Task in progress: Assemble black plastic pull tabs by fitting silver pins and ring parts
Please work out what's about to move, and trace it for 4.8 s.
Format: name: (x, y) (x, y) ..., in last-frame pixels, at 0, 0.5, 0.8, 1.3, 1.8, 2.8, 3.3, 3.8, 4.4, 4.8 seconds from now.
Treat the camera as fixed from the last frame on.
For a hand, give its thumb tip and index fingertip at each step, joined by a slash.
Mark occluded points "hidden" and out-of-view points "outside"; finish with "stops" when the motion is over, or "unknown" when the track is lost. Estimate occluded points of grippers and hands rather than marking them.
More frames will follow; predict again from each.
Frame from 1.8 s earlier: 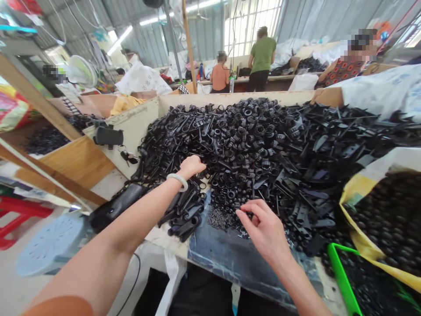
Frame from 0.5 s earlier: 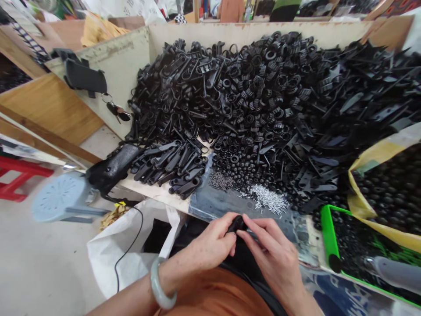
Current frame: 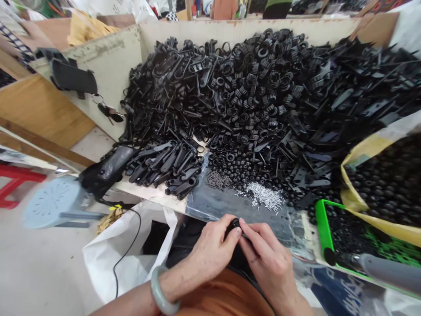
black plastic pull tab with ring end: (231, 227) (237, 228) (228, 220) (221, 224) (216, 197) (211, 204) (215, 205) (217, 206) (220, 210) (223, 218)
black plastic ring insert: (236, 223) (243, 228) (229, 216) (225, 220) (218, 194) (213, 200) (218, 201) (220, 202) (221, 205) (226, 205)
thin metal pick tool: hidden (264, 234) (252, 220) (238, 204) (227, 192) (236, 208) (238, 208) (241, 210) (246, 218) (249, 219)
left hand: (238, 230)/(241, 227) (240, 226)/(247, 228) (230, 220)/(237, 214) (231, 230)/(228, 222) (215, 199)/(216, 202) (225, 204)/(221, 207) (226, 206)/(222, 211) (235, 208)/(231, 214) (236, 208)/(232, 216) (240, 213)/(230, 220)
right hand: (244, 234)/(235, 220) (246, 229)/(239, 210) (235, 216)/(226, 205) (235, 216)/(225, 210) (228, 189)/(227, 193) (238, 207)/(234, 209) (238, 207)/(234, 209) (237, 212)/(235, 211) (238, 214)/(234, 214) (242, 218)/(238, 215)

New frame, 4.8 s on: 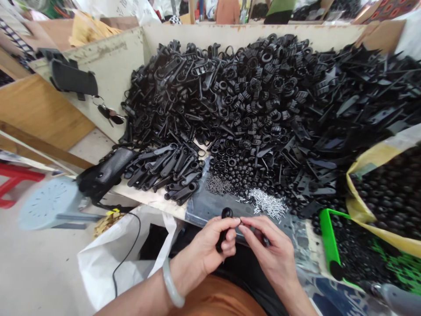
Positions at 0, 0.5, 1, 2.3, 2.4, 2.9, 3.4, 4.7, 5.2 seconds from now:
black plastic pull tab with ring end: (224, 226) (228, 234) (229, 229) (224, 218) (225, 218) (225, 219) (224, 219) (220, 214) (228, 222)
thin metal pick tool: (251, 228) (259, 235) (246, 234) hidden hidden hidden hidden (302, 200) (244, 216)
left hand: (242, 222)/(231, 229) (237, 243)/(237, 226) (232, 244)/(234, 233) (228, 220)/(229, 220) (228, 220)/(230, 220) (227, 222)/(229, 224) (227, 221)/(228, 225) (229, 216)/(227, 214) (234, 223)/(237, 217)
right hand: (244, 227)/(240, 223) (247, 232)/(245, 229) (239, 230)/(235, 231) (250, 234)/(234, 220) (248, 232)/(232, 220) (244, 230)/(230, 223) (244, 229)/(230, 225) (297, 209)/(290, 200) (237, 219)/(237, 204)

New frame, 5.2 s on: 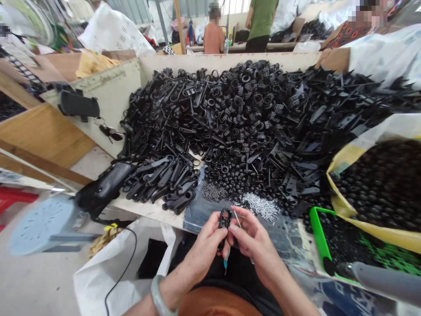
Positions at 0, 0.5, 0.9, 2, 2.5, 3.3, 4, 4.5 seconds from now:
black plastic pull tab with ring end: (224, 226) (225, 221) (225, 223) (236, 215) (220, 219) (223, 217) (217, 212) (227, 236)
black plastic ring insert: (226, 215) (227, 213) (227, 215) (230, 202) (215, 205) (218, 204) (215, 200) (223, 219)
thin metal pick tool: (237, 219) (239, 215) (240, 216) (255, 223) (290, 171) (298, 197) hidden hidden
left hand: (229, 226)/(232, 221) (229, 224)/(233, 217) (232, 227)/(234, 214) (248, 212)/(237, 204) (232, 216)/(219, 204) (234, 216)/(219, 204) (230, 217)/(220, 202) (242, 234)/(228, 223)
right hand: (231, 222)/(231, 209) (228, 219)/(230, 208) (228, 221)/(230, 211) (254, 227)/(248, 234) (287, 177)/(285, 171) (299, 199)/(285, 195) outside outside/(291, 288)

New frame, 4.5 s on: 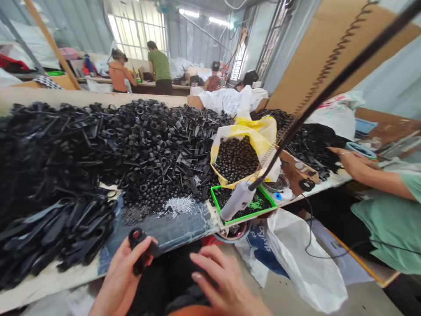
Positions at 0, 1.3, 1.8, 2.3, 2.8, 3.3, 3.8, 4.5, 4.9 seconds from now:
black plastic pull tab with ring end: (139, 248) (139, 244) (141, 236) (153, 237) (120, 242) (33, 231) (32, 214) hidden hidden
black plastic ring insert: (136, 236) (137, 231) (142, 226) (159, 233) (130, 232) hidden hidden hidden hidden
thin metal pick tool: hidden hidden hidden (163, 225) (132, 203) (109, 187) (107, 178) (178, 167) (149, 169)
second black plastic pull tab with ring end: hidden hidden hidden hidden hidden hidden (103, 179) (133, 245) (132, 247)
left hand: (153, 238)/(146, 238) (133, 232)/(149, 224) (150, 227)/(152, 222) (155, 243)/(148, 223) (124, 243)/(133, 236) (47, 224)/(44, 228) (42, 222)/(47, 224) (133, 225)/(149, 225) (130, 226)/(144, 224)
right hand: (200, 268)/(193, 252) (155, 255)/(143, 248) (156, 253)/(145, 243) (153, 236)/(157, 240) (119, 239)/(126, 241) (112, 189)/(113, 191) (111, 183)/(112, 183) (173, 168)/(173, 170) (148, 174)/(149, 175)

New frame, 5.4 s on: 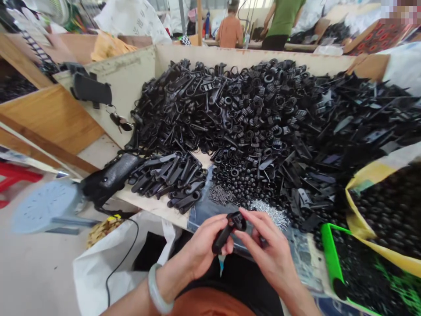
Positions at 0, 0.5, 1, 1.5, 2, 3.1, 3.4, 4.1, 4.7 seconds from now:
thin metal pick tool: (259, 164) (267, 179) (290, 193) hidden hidden hidden hidden hidden (257, 232)
second black plastic pull tab with ring end: (224, 234) (216, 232) (221, 236) (228, 243) (233, 242) (230, 243) (233, 248) (240, 261) (227, 248)
second black plastic ring insert: (239, 222) (264, 199) (279, 198) (241, 230) (242, 239) (232, 239) (235, 245) (242, 259) (232, 242)
left hand: (233, 220)/(237, 226) (223, 214)/(228, 216) (228, 220)/(235, 222) (235, 229)/(241, 234) (246, 250)/(250, 249) (231, 245)/(238, 237) (236, 254)/(243, 247) (240, 269)/(249, 256) (235, 262)/(235, 244)
right hand: (241, 231)/(239, 212) (255, 198)/(260, 186) (272, 193)/(276, 189) (241, 236)/(238, 222) (245, 243)/(239, 234) (241, 251)/(236, 248) (244, 257)/(237, 257) (247, 260)/(250, 257) (236, 237)/(233, 234)

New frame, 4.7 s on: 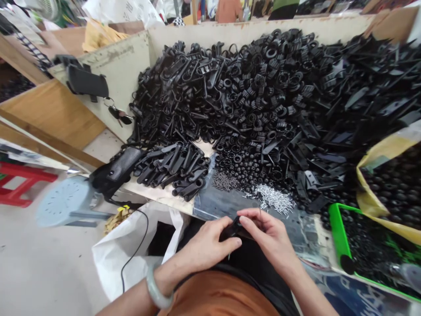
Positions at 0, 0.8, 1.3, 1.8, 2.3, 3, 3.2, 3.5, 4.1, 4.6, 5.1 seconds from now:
thin metal pick tool: (261, 213) (250, 219) (257, 208) (263, 199) (247, 198) (250, 198) (249, 198) (251, 195) (246, 194) (257, 199) (252, 206)
second black plastic pull tab with ring end: (232, 229) (230, 231) (229, 240) (222, 201) (231, 190) (229, 192) (229, 195) (225, 192) (226, 193) (228, 200) (225, 201)
second black plastic ring insert: (236, 224) (235, 222) (234, 227) (225, 196) (234, 189) (232, 191) (232, 195) (228, 190) (228, 191) (231, 199) (227, 197)
left hand: (240, 241)/(239, 226) (245, 238)/(242, 230) (246, 240)/(244, 239) (232, 202)/(229, 207) (230, 192)/(231, 190) (227, 195)/(229, 194) (225, 198)/(230, 196) (224, 195)/(225, 196) (225, 195)/(224, 197) (223, 203)/(225, 204) (241, 201)/(237, 209)
right hand: (240, 219)/(237, 217) (238, 224)/(228, 214) (239, 228)/(227, 217) (261, 198)/(257, 200) (252, 199)/(250, 204) (260, 199)/(248, 196) (256, 199)/(246, 195) (252, 196)/(248, 198) (247, 197)/(247, 203) (261, 198)/(256, 200) (254, 203)/(248, 206)

